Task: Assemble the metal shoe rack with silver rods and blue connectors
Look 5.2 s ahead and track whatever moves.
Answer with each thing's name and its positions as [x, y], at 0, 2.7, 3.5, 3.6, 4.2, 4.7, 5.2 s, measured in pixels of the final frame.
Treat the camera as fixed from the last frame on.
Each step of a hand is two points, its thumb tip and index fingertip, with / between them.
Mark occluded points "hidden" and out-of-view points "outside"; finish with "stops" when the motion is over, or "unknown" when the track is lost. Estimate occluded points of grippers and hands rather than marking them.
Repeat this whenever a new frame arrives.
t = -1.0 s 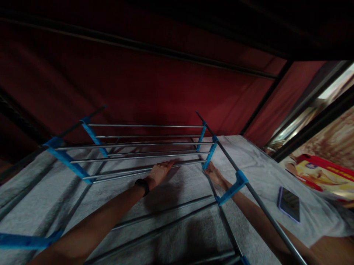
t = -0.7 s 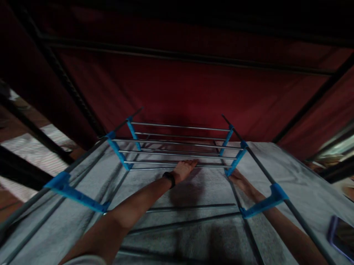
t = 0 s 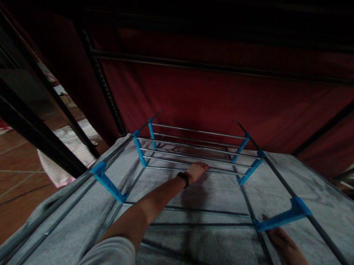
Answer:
left hand: [202, 172]/[208, 169] [149, 163]/[145, 160] [145, 160]/[145, 158] stops
right hand: [271, 234]/[268, 227] [255, 216]/[241, 206] [165, 164]/[162, 164] stops

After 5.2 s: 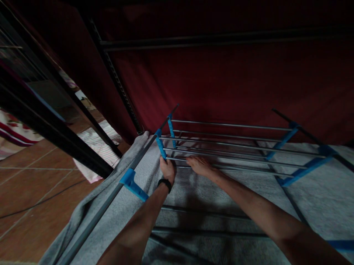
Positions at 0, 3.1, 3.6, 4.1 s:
left hand: [167, 158]/[168, 158] [169, 166]/[169, 165] unknown
right hand: [188, 163]/[186, 164] [219, 174]/[213, 173] [217, 173]/[214, 174] [215, 171]/[215, 173]

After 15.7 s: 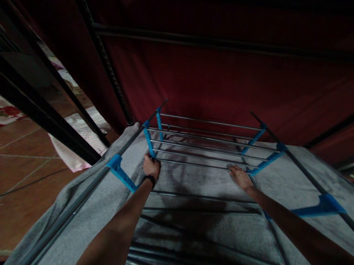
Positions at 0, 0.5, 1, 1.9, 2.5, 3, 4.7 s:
left hand: [156, 160]/[151, 155] [158, 160]/[153, 155] [159, 159]/[156, 154] stops

